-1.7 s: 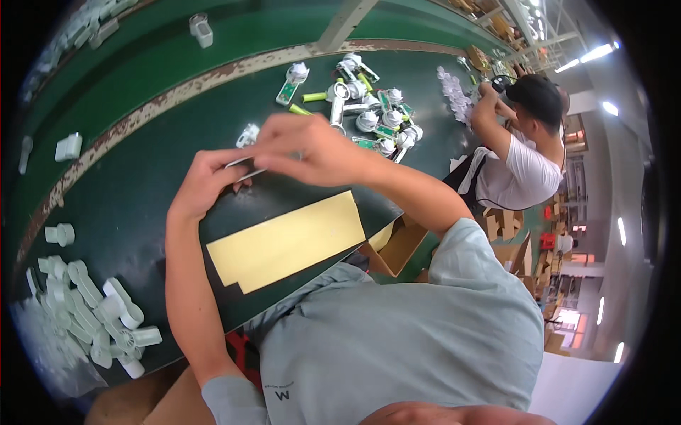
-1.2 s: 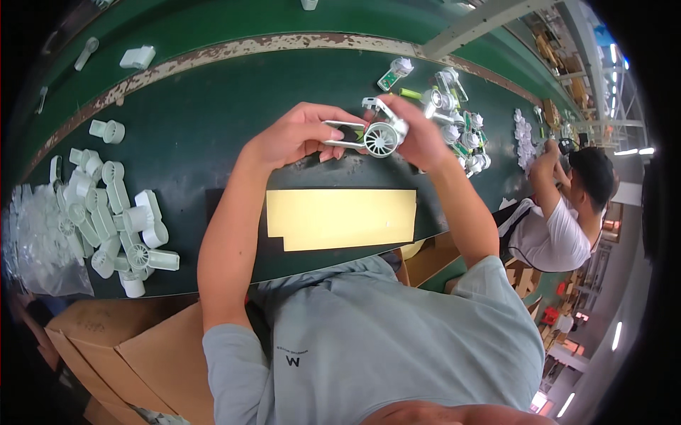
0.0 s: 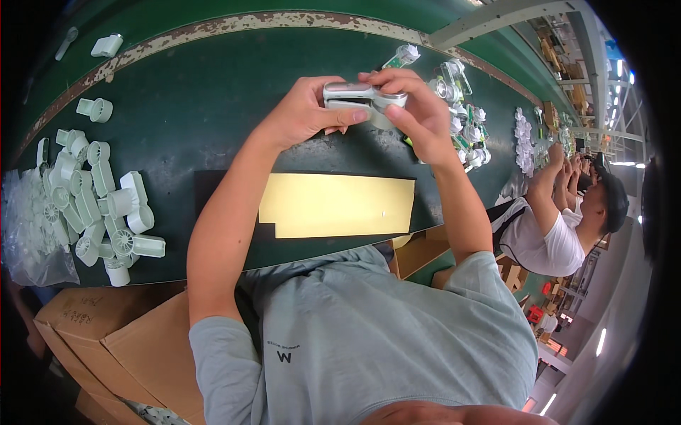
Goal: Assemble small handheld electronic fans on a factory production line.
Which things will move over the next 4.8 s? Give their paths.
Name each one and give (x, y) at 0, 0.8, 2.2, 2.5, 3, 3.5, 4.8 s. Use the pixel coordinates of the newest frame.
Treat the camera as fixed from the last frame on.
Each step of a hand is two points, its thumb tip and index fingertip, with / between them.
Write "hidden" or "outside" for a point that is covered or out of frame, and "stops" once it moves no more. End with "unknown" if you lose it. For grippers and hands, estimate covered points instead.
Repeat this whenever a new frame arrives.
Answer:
pale green fan back shell: (360, 110) (352, 109) (376, 90) (382, 81) (412, 83) (423, 81) (486, 108)
silver fan front with circuit board and battery: (364, 92) (356, 93) (377, 79) (390, 91) (420, 83) (428, 88) hidden
left hand: (367, 119)/(358, 109) (365, 116)/(357, 107) (371, 123)/(364, 94) (367, 113)/(362, 93) (347, 95)/(351, 100) (356, 116)/(354, 97) (376, 149)/(383, 120)
right hand: (388, 109)/(380, 92) (384, 113)/(376, 94) (400, 71)/(379, 83) (406, 64)/(375, 82) (403, 82)/(365, 80) (396, 83)/(373, 72) (425, 114)/(398, 112)

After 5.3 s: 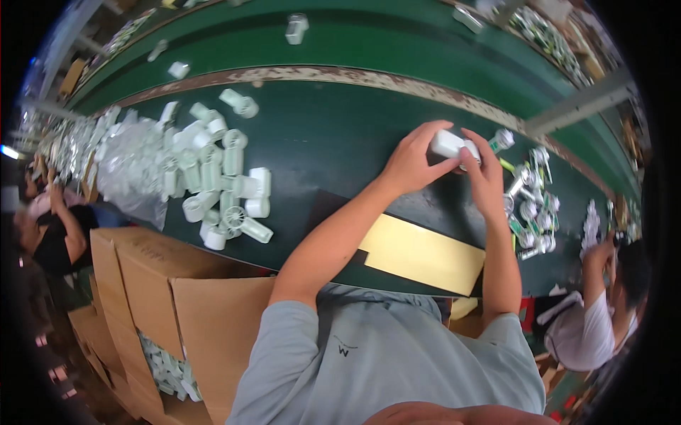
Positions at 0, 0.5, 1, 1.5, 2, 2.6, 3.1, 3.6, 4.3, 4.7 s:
pale green fan back shell: (452, 146) (417, 62) (417, 62) (417, 62) (417, 62) (417, 62) (417, 62) (417, 62) (417, 62) hidden
silver fan front with circuit board and battery: (460, 155) (416, 59) (416, 59) (416, 59) (416, 59) (416, 59) (416, 59) (416, 59) (416, 59) hidden
pale green fan back shell: (239, 103) (239, 103) (239, 103) (248, 101) (351, 52) (441, 129) (422, 113) (431, 117) (428, 116) (424, 109)
silver fan front with circuit board and battery: (500, 141) (500, 141) (500, 141) (494, 151) (483, 153) (451, 170) (437, 180) (449, 180) (456, 173) (415, 161)
left hand: (456, 162)/(447, 125) (400, 102)/(390, 88) (341, 69)/(329, 46) (240, 109)/(242, 93) (363, 65)/(340, 47) (430, 105)/(453, 125) (434, 113)/(412, 88) (436, 128)/(410, 92) (424, 126)/(410, 93) (428, 108)/(433, 91)
right hand: (466, 146)/(463, 134) (455, 105)/(450, 100) (497, 158)/(506, 142) (490, 141)/(496, 120) (499, 133)/(498, 140) (461, 164)/(455, 141) (457, 173)/(443, 151) (455, 177)/(447, 159) (434, 183)/(435, 160) (410, 223)/(409, 222)

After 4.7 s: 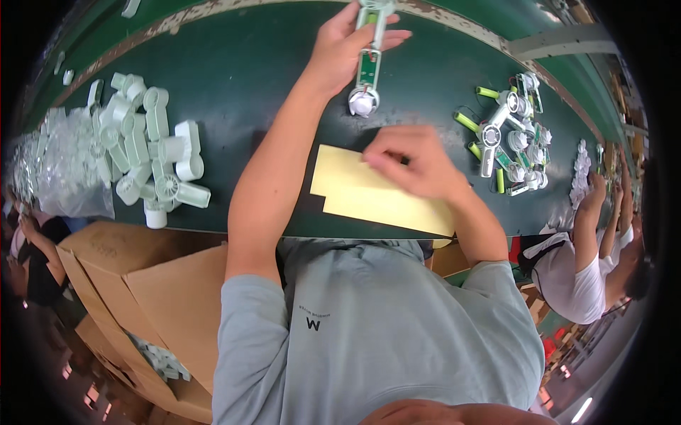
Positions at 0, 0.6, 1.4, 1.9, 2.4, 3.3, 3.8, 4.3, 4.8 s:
pale green fan back shell: (373, 16) (392, 38) (426, 78) (413, 86) (407, 80) (420, 39) (416, 78) (415, 89) (422, 95)
silver fan front with circuit board and battery: (366, 83) (372, 99) (366, 118) (366, 118) (367, 113) (388, 108) (440, 82) (431, 76) (438, 74)
small black foam pad: hidden (355, 216) (390, 187) (413, 84) (407, 79) hidden hidden hidden hidden
left hand: (382, 18)/(388, 1) (399, 36)/(402, 13) (410, 82)/(421, 71) (401, 84)/(426, 79) (406, 78)/(424, 75) (400, 47)/(415, 29) (411, 64)/(423, 69) (412, 63)/(420, 81) (413, 62)/(421, 85)
right hand: (371, 160)/(371, 159) (365, 211)/(368, 203) (406, 195)/(400, 177) (430, 91)/(425, 78) (423, 83)/(418, 75) (380, 138)/(400, 112) (470, 88)/(462, 60) (446, 87)/(439, 64) (450, 86)/(446, 54)

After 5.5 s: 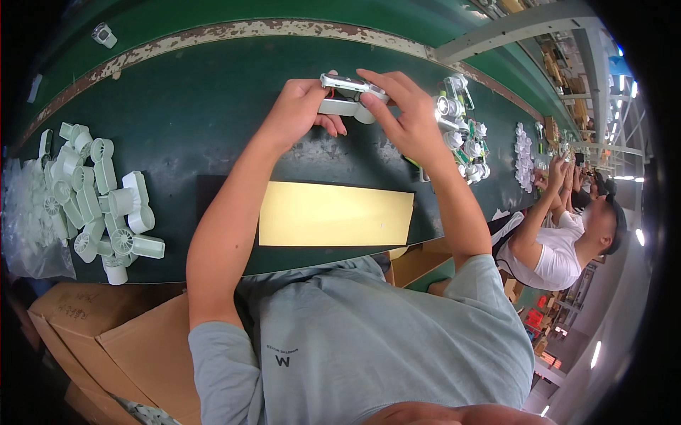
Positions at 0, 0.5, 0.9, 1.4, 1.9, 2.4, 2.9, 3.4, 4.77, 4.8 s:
pale green fan back shell: (347, 108) (346, 104) (353, 104) (348, 100) (351, 99) (366, 106) (369, 117) (366, 117) (385, 144) (386, 145)
silver fan front with circuit board and battery: (353, 85) (351, 83) (358, 81) (353, 84) (355, 86) (368, 96) (373, 129) (379, 127) hidden hidden
left hand: (329, 80)/(343, 98) (322, 66)/(347, 84) (336, 86)/(354, 86) (354, 100)/(356, 90) (362, 101)/(364, 88) (368, 114)/(373, 89) (374, 136)/(370, 111) (365, 131)/(360, 119) (369, 159)/(374, 130) (370, 158)/(374, 131)
right hand: (366, 97)/(363, 74) (376, 97)/(366, 71) (385, 97)/(373, 70) (380, 99)/(366, 73) (386, 104)/(369, 78) (394, 79)/(373, 75) (405, 92)/(381, 99) (411, 99)/(372, 101) (422, 121)/(390, 119) (423, 120)/(391, 119)

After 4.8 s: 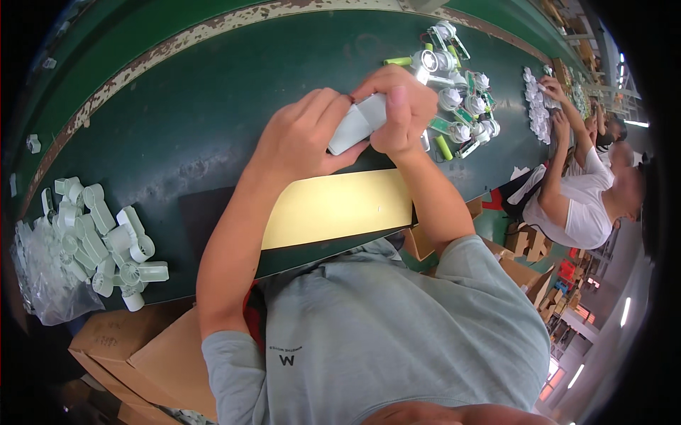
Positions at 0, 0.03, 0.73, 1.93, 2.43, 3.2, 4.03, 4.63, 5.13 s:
pale green fan back shell: (356, 124) (357, 125) (334, 105) (318, 102) outside outside outside outside hidden
silver fan front with circuit board and battery: hidden hidden (344, 97) (340, 109) outside outside outside outside hidden
pale green fan back shell: (115, 241) (115, 241) (115, 241) (115, 241) (115, 241) (115, 241) (126, 188) (168, 34) (258, 67)
silver fan front with circuit board and battery: (416, 135) (416, 135) (416, 135) (416, 135) (414, 130) (411, 125) (324, 113) (320, 115) (320, 59)
silver fan front with circuit board and battery: (426, 65) (426, 65) (426, 65) (426, 65) (426, 65) (426, 65) (388, 121) (401, 142) (401, 142)
left hand: (352, 138)/(348, 107) (352, 138)/(348, 108) (341, 117)/(347, 104) (339, 110)/(336, 86) (239, 55)/(241, 48) (250, 24)/(252, 17) (120, 203)/(110, 176) (167, 61)/(151, 37) (247, 52)/(288, 61)
right hand: (396, 88)/(363, 91) (397, 86)/(364, 91) (387, 78)/(363, 68) (389, 58)/(347, 60) outside/(286, 16) (388, 97)/(389, 91) (283, 129)/(277, 101) (313, 133)/(324, 121) (337, 80)/(325, 50)

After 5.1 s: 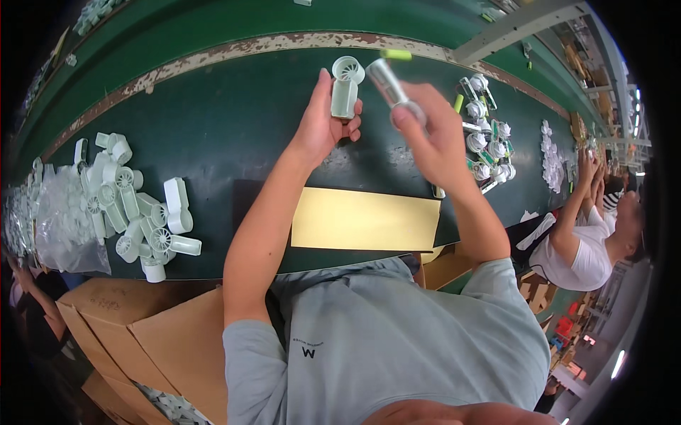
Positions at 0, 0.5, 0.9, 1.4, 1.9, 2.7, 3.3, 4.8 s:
pale green fan back shell: (346, 87) (343, 87) (349, 94) (364, 103) (366, 99) (289, 89) (293, 84) (361, 118)
silver fan front with circuit board and battery: (396, 93) (403, 112) (394, 87) (398, 87) (374, 63) hidden hidden (348, 84)
small black foam pad: hidden hidden hidden hidden hidden hidden (295, 202) (369, 136)
left hand: (326, 72)/(355, 88) (335, 75)/(356, 86) (333, 75)/(370, 87) (367, 105)/(377, 94) (366, 101)/(377, 110) (286, 53)/(303, 63) (296, 55)/(312, 72) (352, 122)/(366, 124)
right hand: (399, 113)/(393, 87) (413, 108)/(401, 92) (420, 84)/(396, 81) (418, 80)/(402, 74) (412, 61)/(411, 41) (292, 223)/(294, 206) (292, 229)/(296, 195) (379, 151)/(377, 135)

